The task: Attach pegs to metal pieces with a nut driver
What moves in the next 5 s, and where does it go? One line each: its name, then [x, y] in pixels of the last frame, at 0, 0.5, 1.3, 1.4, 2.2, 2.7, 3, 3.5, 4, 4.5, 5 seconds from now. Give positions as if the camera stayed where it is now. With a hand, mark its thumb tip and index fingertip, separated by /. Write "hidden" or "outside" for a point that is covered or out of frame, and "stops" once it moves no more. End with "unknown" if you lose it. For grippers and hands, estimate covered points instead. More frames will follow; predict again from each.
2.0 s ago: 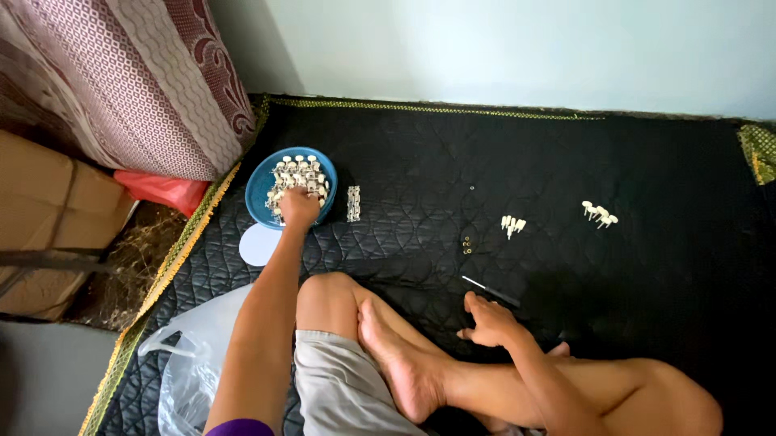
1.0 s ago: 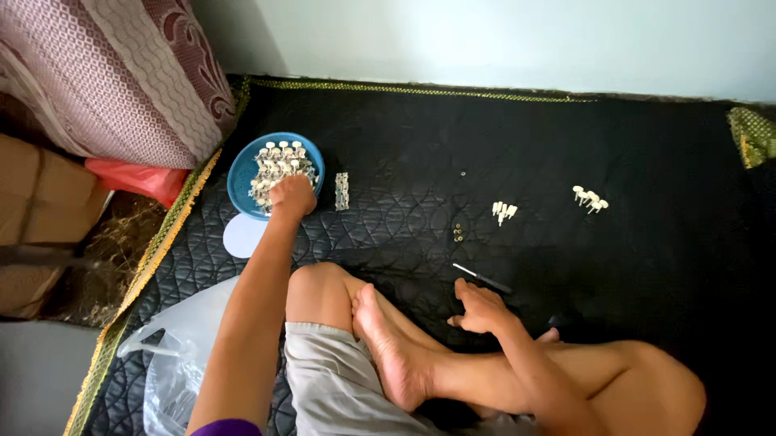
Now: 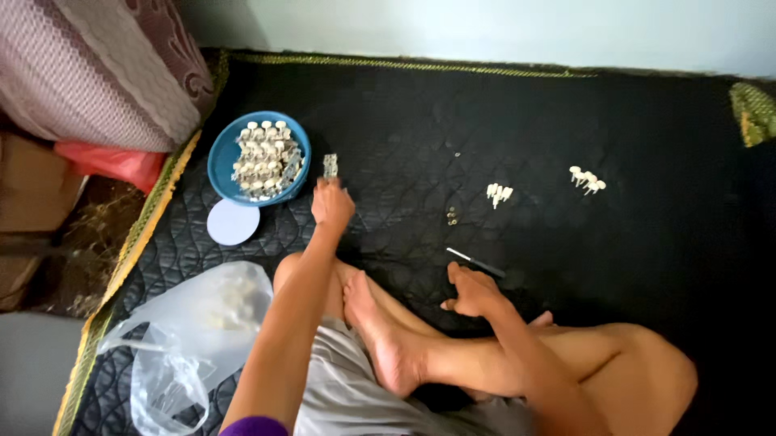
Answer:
silver metal tuner plate: [335, 170] [338, 180] [364, 200] [369, 200] [372, 191] [441, 240] [440, 245] [438, 244] [446, 258] stops
left hand: [345, 191]/[336, 185] [349, 201]/[347, 201] [356, 212]/[346, 201] [360, 215]/[347, 198] [374, 209]/[377, 205] [440, 241]/[448, 257] [441, 236]/[444, 266] [439, 241]/[443, 263] [445, 250]/[446, 267] [441, 236]/[449, 263] [441, 237]/[448, 258]
right hand: [442, 308]/[452, 283] [441, 307]/[452, 283] [444, 309]/[455, 285] [443, 309]/[454, 285] [443, 311]/[453, 286] [444, 304]/[455, 283] [445, 303]/[457, 285] [445, 294]/[456, 281] [451, 251]/[445, 245] [450, 254]/[448, 248] [448, 254]/[451, 250]

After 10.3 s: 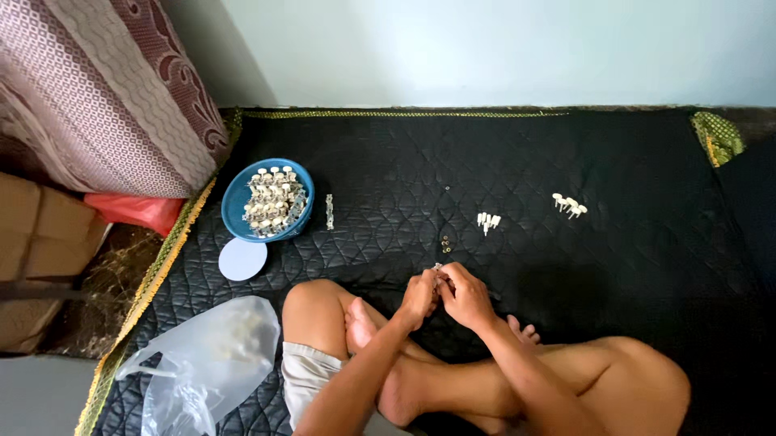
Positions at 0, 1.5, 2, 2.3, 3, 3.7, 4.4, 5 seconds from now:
white-headed tuning peg: hidden hidden [567, 223] [564, 228] [564, 239] [532, 241] [455, 274] [451, 266]
left hand: [435, 273]/[440, 291] [439, 263]/[443, 282] [441, 260]/[437, 283] [440, 266]/[437, 284] [436, 263]/[437, 287] [435, 261]/[442, 277] [439, 264]/[447, 287] [435, 255]/[445, 280]
right hand: [437, 282]/[439, 278] [561, 226]/[574, 213] [559, 227]/[571, 218] [562, 229]/[571, 227] [567, 242]/[562, 238] [531, 246]/[532, 240] [455, 277]/[454, 270] [453, 270]/[449, 265]

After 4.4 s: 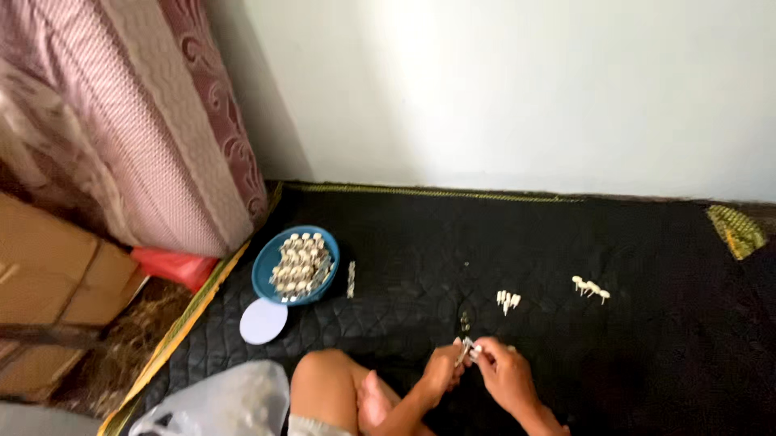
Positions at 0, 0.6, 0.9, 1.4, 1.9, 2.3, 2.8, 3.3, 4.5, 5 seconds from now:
white-headed tuning peg: [475, 351] [472, 341] [473, 341] [473, 345] [473, 347] [470, 349] [467, 350] [466, 348] [464, 353] [460, 349]
right hand: [476, 354]/[475, 346] [474, 346]/[470, 341] [476, 346]/[468, 337] [476, 350]/[470, 343] [474, 350]/[469, 343] [471, 353]/[464, 348] [466, 354]/[460, 348] [462, 352]/[460, 348] [464, 359]/[463, 357] [461, 353]/[457, 356]

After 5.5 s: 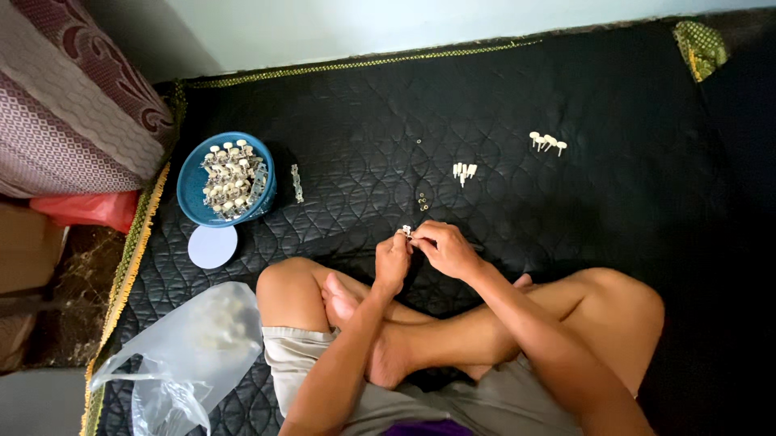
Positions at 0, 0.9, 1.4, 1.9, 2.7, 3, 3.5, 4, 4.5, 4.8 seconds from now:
right hand: [414, 241]/[415, 243] [421, 234]/[417, 232] [424, 232]/[420, 233] [423, 236]/[423, 234] [425, 230]/[427, 232] [424, 237]/[425, 233] [424, 239]/[423, 230] [429, 234]/[428, 237] stops

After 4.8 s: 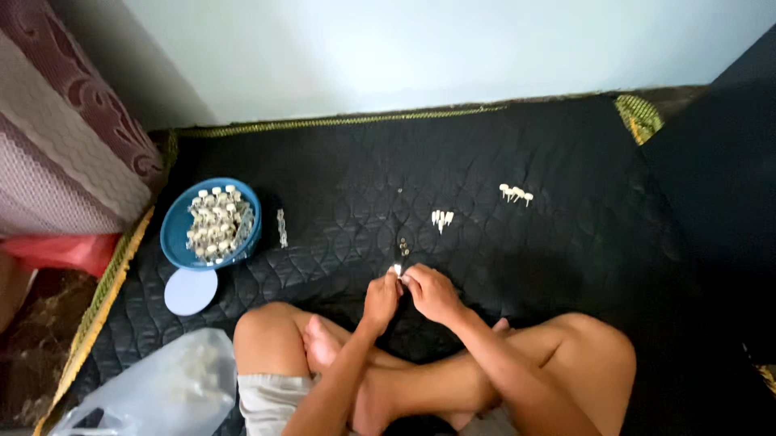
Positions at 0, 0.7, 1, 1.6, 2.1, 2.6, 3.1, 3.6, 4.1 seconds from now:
silver metal tuner plate: [395, 274] [395, 276] [394, 277] [382, 276] [349, 278] [335, 278] [333, 279] [345, 278] [362, 270]
white-headed tuning peg: [405, 277] [403, 283] [402, 284] [392, 282] [358, 266] [341, 266] [340, 266] [351, 266] [371, 265]
left hand: [393, 272]/[403, 294] [391, 274]/[399, 297] [391, 273]/[395, 298] [376, 272]/[385, 296] [341, 273]/[361, 278] [336, 278]/[346, 276] [336, 280]/[344, 277] [346, 277]/[354, 276] [364, 278]/[372, 278]
right hand: [407, 280]/[406, 280] [405, 291]/[405, 283] [402, 284]/[409, 292] [397, 281]/[397, 274] [389, 299]/[386, 287] [384, 333]/[382, 326] [385, 338]/[383, 324] [400, 332]/[399, 319] [418, 314]/[423, 306]

